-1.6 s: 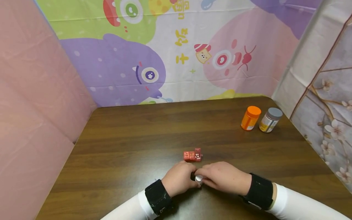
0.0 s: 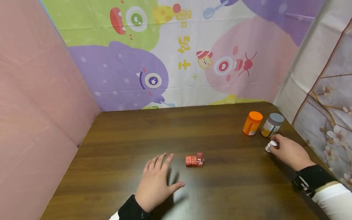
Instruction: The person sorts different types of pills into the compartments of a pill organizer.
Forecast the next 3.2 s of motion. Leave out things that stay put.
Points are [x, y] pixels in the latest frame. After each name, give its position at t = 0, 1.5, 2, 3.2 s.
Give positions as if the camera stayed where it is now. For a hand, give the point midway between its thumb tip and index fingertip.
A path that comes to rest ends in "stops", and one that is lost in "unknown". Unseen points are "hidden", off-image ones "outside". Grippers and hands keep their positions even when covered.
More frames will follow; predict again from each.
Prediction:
small white pill bottle: [271, 147] [284, 133] stops
left hand: [177, 165] [182, 161] [187, 158] [186, 161]
right hand: [263, 142] [251, 136] [202, 150] [195, 160]

